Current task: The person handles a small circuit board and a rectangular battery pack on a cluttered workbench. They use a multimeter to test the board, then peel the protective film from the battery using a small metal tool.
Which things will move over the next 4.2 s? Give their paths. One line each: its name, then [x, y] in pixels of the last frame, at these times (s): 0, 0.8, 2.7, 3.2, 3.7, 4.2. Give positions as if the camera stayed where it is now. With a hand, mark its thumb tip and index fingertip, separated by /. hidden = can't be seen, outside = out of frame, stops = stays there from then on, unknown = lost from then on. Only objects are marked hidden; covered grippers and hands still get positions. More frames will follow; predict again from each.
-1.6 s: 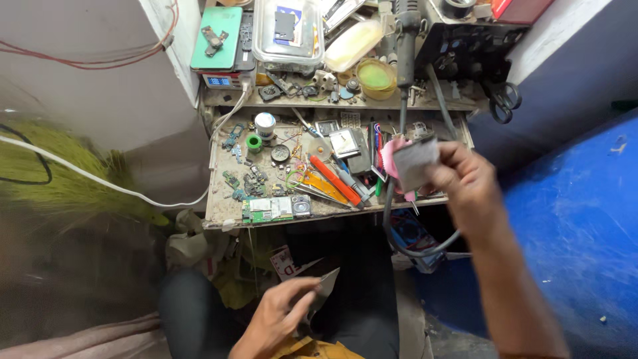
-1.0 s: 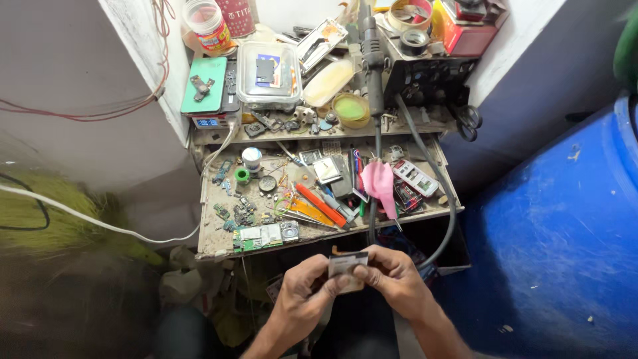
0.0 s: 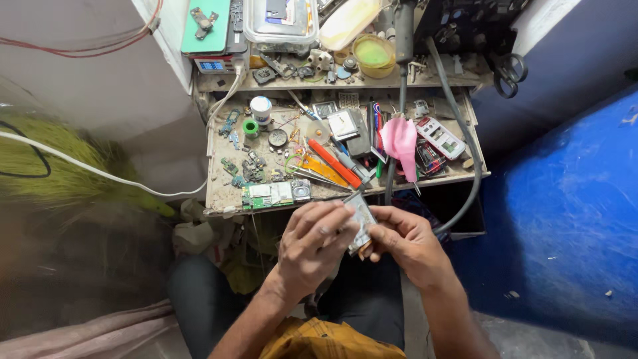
silver foil battery cell: [359, 221] [346, 231] hidden hidden hidden hidden
yellow-edged battery pack: hidden hidden hidden outside outside [317, 256]
left hand: [347, 234]/[356, 222] [343, 225]/[337, 225] unknown
right hand: [374, 228]/[359, 212] [370, 233]/[358, 223] outside outside outside [319, 235]/[318, 236]

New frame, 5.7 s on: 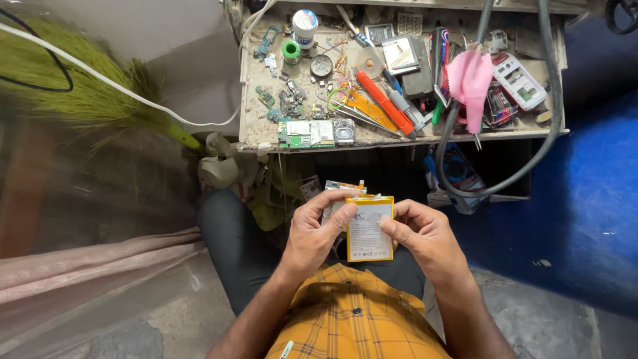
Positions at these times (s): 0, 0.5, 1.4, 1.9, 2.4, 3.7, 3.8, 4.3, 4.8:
silver foil battery cell: [341, 198] [340, 197] [333, 195] [333, 197] [324, 195] [232, 127] [241, 134] [251, 134] [251, 134]
yellow-edged battery pack: [370, 229] [370, 227] [367, 231] [368, 233] [376, 230] [410, 196] [407, 197] [396, 208] [358, 206]
left hand: [352, 209]/[358, 196] [351, 209]/[356, 196] [343, 205]/[348, 205] [342, 210]/[346, 210] [330, 203]/[340, 199] [221, 126]/[223, 128] [231, 129]/[232, 131] [236, 134]/[218, 130] [338, 207]/[345, 201]
right hand: [389, 225]/[382, 218] [388, 223]/[382, 217] [383, 229]/[379, 223] [383, 231]/[379, 225] [392, 221]/[386, 216] [429, 195]/[419, 180] [426, 196]/[416, 181] [413, 198]/[402, 185] [378, 199]/[370, 181]

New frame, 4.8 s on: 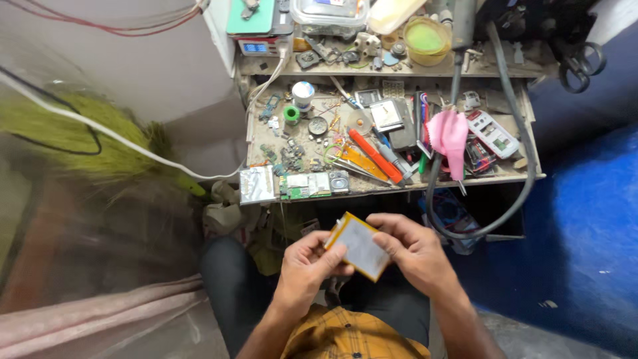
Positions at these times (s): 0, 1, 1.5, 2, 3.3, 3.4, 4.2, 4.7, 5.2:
yellow-edged battery pack: [359, 246] [327, 185] [331, 184] stops
left hand: [340, 247]/[347, 241] [310, 200]/[310, 201] [312, 200]/[313, 203] [319, 202]/[319, 203] unknown
right hand: [378, 239]/[370, 222] [398, 211]/[396, 195] [389, 215]/[386, 200] [365, 218]/[360, 205] [418, 171]/[416, 160] [421, 146]/[421, 136] [395, 119]/[407, 115] [414, 102]/[414, 96] [405, 113]/[405, 107]

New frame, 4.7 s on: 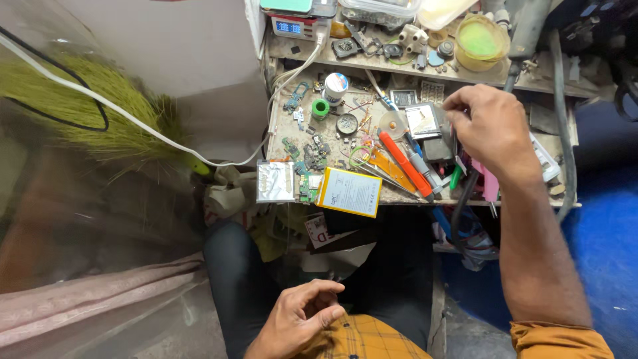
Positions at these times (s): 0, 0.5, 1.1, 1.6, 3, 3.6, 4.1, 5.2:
left hand: [341, 311]/[341, 291] [338, 314]/[336, 293] [335, 311]/[334, 292] [335, 312]/[334, 293] [332, 309]/[331, 293] [403, 136]/[417, 84] [409, 130]/[423, 69] [376, 207]/[383, 206]
right hand: [447, 112]/[447, 105] [433, 122]/[434, 115] [433, 121]/[433, 114] [432, 121]/[435, 114] [430, 114]/[436, 112] [426, 116]/[435, 112] [423, 117]/[432, 116] [402, 200]/[405, 190]

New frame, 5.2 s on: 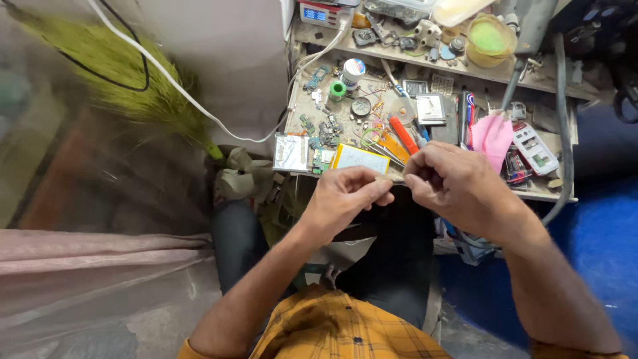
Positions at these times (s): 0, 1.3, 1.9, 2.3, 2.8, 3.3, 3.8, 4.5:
yellow-edged battery pack: [360, 163] [360, 163] [355, 169] [361, 187] [354, 271] [351, 291] stops
small strip of pale tape: [396, 178] [366, 189] [362, 162] [359, 177] [353, 252] [347, 275] stops
left hand: [385, 184]/[391, 186] [354, 192]/[358, 190] [344, 187]/[348, 193] [352, 194]/[357, 193] [343, 274]/[346, 257] [341, 290]/[343, 277] [344, 287]/[346, 281] [340, 285]/[345, 284]
right hand: [410, 178]/[413, 169] [374, 195]/[371, 183] [372, 163]/[372, 161] [371, 175]/[373, 171] [364, 260]/[361, 258] [358, 277]/[358, 272] [356, 283]/[360, 277] [356, 285]/[361, 278]

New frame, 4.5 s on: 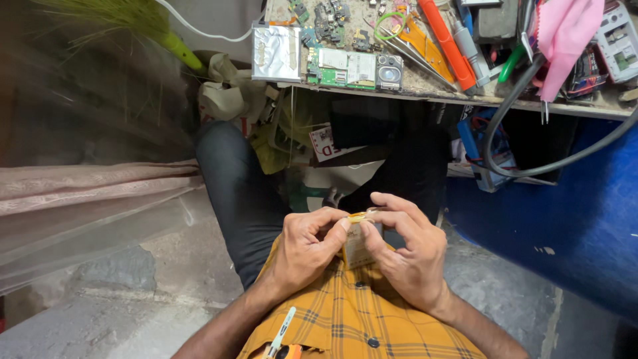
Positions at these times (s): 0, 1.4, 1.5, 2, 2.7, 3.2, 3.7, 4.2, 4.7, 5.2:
metal tweezers: [420, 61] [420, 61] [420, 61] [420, 61] [420, 61] [423, 47] [448, 184] [410, 210] [406, 218] [415, 219]
right hand: [366, 224]/[372, 216] [372, 223]/[376, 212] [368, 226]/[374, 213] [373, 219]/[378, 218] [395, 200]/[401, 189] [448, 62]/[455, 65] [490, 175]/[474, 185] [412, 216]/[423, 204] [399, 225]/[417, 212] [407, 223]/[424, 212]

